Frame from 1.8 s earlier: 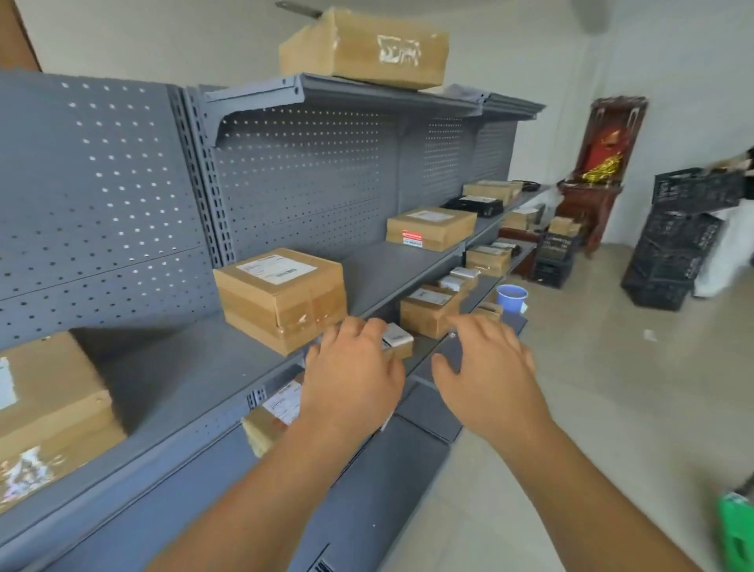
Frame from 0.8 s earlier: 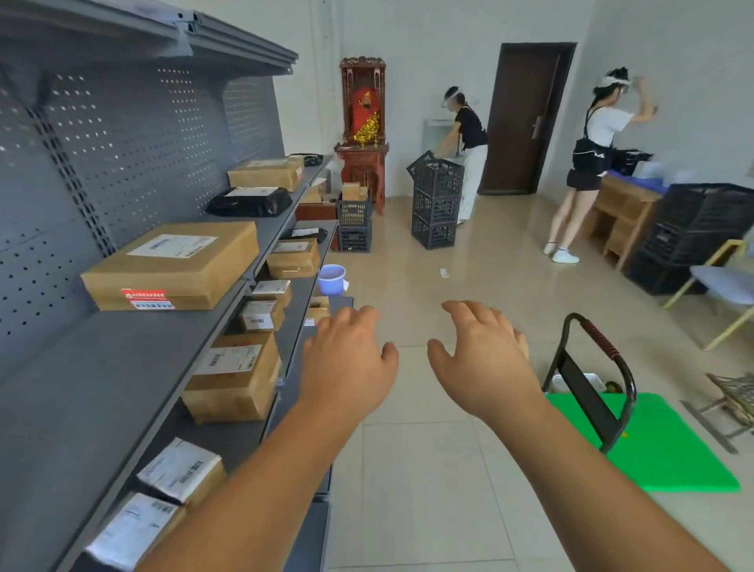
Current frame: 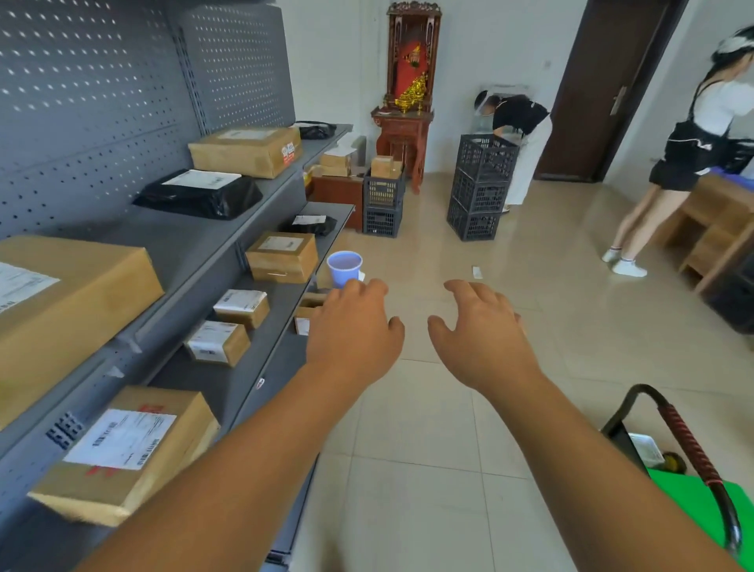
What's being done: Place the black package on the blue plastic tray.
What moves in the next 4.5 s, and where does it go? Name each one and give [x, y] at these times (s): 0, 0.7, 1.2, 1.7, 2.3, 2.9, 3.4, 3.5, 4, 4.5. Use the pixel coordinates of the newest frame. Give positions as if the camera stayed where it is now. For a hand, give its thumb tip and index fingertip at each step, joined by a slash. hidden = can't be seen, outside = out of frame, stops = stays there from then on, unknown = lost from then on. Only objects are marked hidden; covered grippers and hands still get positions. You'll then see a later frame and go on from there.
black package with white label: [198, 193] [198, 193] [198, 193] [198, 193] [204, 195] [202, 166] [159, 174] [142, 190] outside hidden
left hand: [394, 314]/[383, 294] [404, 207]/[400, 197] [367, 172]/[358, 166] [261, 160]/[245, 151] [213, 184]/[213, 197] [226, 152]/[213, 155] [206, 162]/[189, 159] [201, 177]/[187, 172] [298, 559]/outside unknown
right hand: [434, 315]/[447, 280] [425, 207]/[436, 194] [384, 167]/[383, 159] [281, 159]/[274, 153] [234, 173]/[229, 180] [239, 149]/[234, 144] [213, 155]/[217, 140] [205, 164]/[195, 153] [209, 482]/[166, 527] unknown

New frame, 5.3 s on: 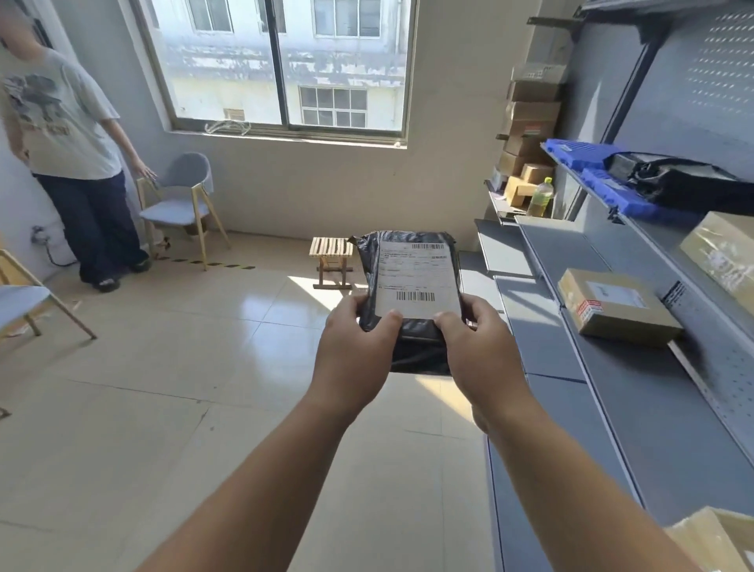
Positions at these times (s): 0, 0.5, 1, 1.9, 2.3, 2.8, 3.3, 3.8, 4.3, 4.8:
black package with white label: [410, 297] [446, 207] [474, 153] [556, 116] [618, 106] [643, 116] [637, 113] [632, 115] hidden hidden
left hand: [391, 307]/[382, 295] [433, 210]/[428, 206] [470, 150]/[462, 151] [546, 121]/[546, 118] [609, 111]/[609, 110] [642, 121]/[646, 123] [645, 112]/[661, 107] [660, 128]/[691, 118] [633, 209]/[682, 202] [617, 350]/[686, 376]
right hand: [444, 313]/[437, 295] [466, 215]/[461, 208] [491, 156]/[489, 151] [561, 125]/[564, 120] [614, 116]/[636, 116] [640, 122]/[649, 129] [646, 122]/[675, 116] [661, 138]/[696, 128] [621, 211]/[668, 202] [581, 350]/[625, 375]

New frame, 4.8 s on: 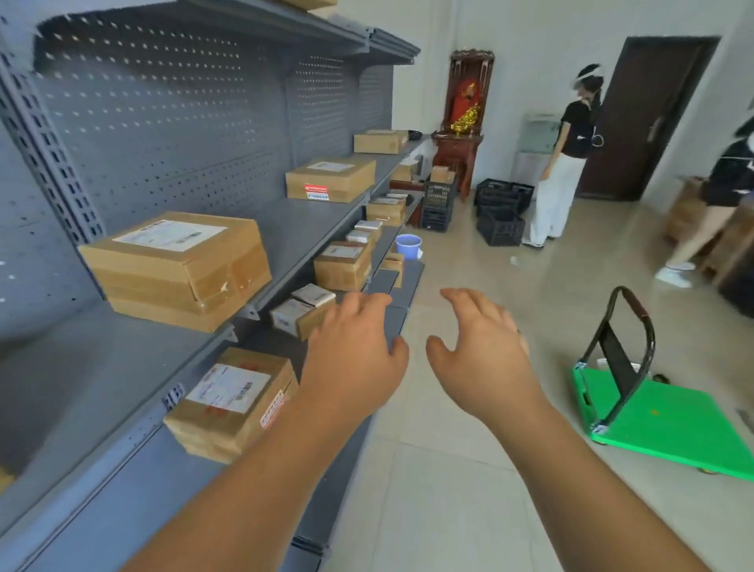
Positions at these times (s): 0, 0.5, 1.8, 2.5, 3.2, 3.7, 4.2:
left hand: [401, 334]/[388, 297] [446, 245]/[443, 225] [465, 164]/[463, 157] [466, 152]/[464, 146] [451, 146]/[449, 143] [436, 161]/[431, 160] [420, 178]/[414, 179]
right hand: [433, 336]/[441, 287] [467, 248]/[481, 222] [479, 167]/[485, 155] [476, 153]/[479, 146] [459, 147]/[461, 141] [443, 156]/[442, 155] [423, 172]/[419, 173]

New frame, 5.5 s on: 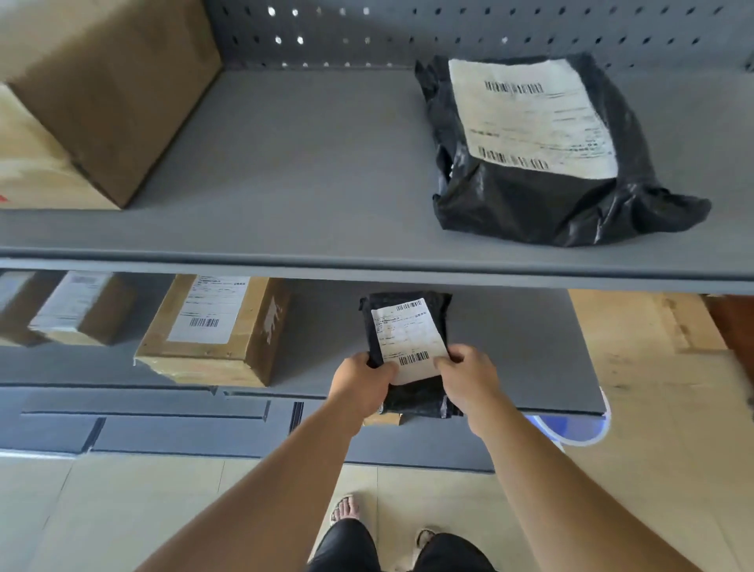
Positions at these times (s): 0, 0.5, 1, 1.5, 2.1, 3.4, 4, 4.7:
black package with white label: [408, 350] [366, 370] outside hidden hidden hidden hidden hidden
left hand: [390, 363]/[390, 360] [340, 396]/[320, 383] outside unknown
right hand: [440, 356]/[434, 356] [405, 374]/[403, 365] [12, 533]/[21, 492] unknown

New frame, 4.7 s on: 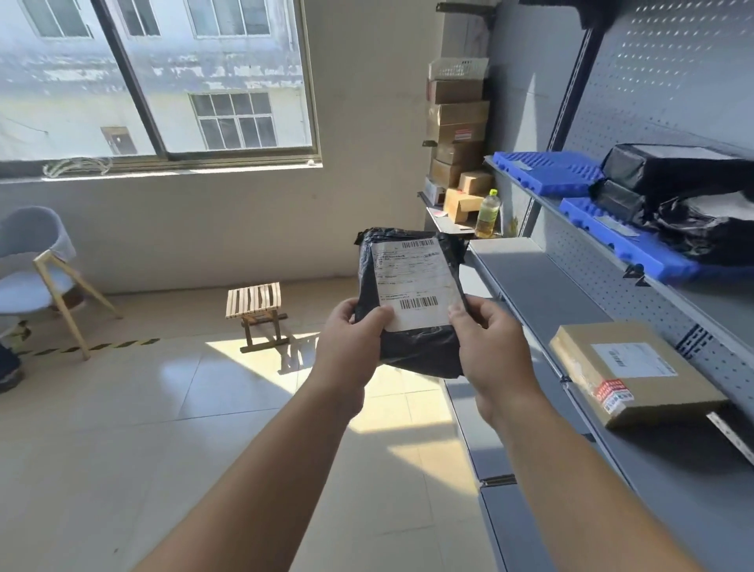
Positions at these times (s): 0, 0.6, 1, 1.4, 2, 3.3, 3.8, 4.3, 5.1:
black package with white label: [412, 300] [475, 178] [545, 117] [608, 90] [700, 106] [658, 114] [658, 114] hidden hidden
left hand: [389, 311]/[383, 302] [456, 187]/[455, 185] [531, 137]/[533, 133] [614, 122]/[619, 126] [722, 144]/[723, 155] [715, 155]/[742, 136] [709, 216]/outside outside unknown
right hand: [455, 302]/[447, 303] [504, 184]/[498, 180] [571, 134]/[570, 133] [657, 132]/[653, 132] outside [747, 159]/outside [728, 228]/outside outside unknown

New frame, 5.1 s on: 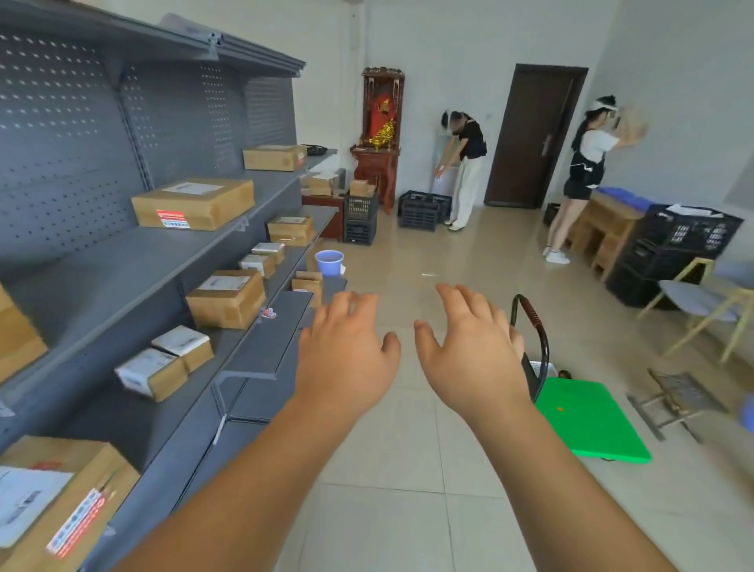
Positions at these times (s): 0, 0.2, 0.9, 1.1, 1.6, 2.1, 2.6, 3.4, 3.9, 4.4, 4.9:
left hand: [391, 329]/[375, 295] [384, 276]/[374, 252] [407, 212]/[400, 202] [409, 196]/[403, 186] [389, 175]/[384, 169] [393, 164]/[390, 159] [392, 150]/[388, 145] [362, 142]/[360, 138] [333, 142]/[328, 137] [315, 141]/[308, 138] [312, 149]/[309, 152]
right hand: [420, 318]/[439, 283] [408, 269]/[427, 247] [422, 210]/[432, 202] [420, 195]/[428, 187] [398, 175]/[405, 169] [403, 164]/[409, 161] [401, 147]/[404, 144] [371, 142]/[374, 138] [340, 141]/[337, 138] [319, 141]/[314, 141] [315, 147]/[309, 146]

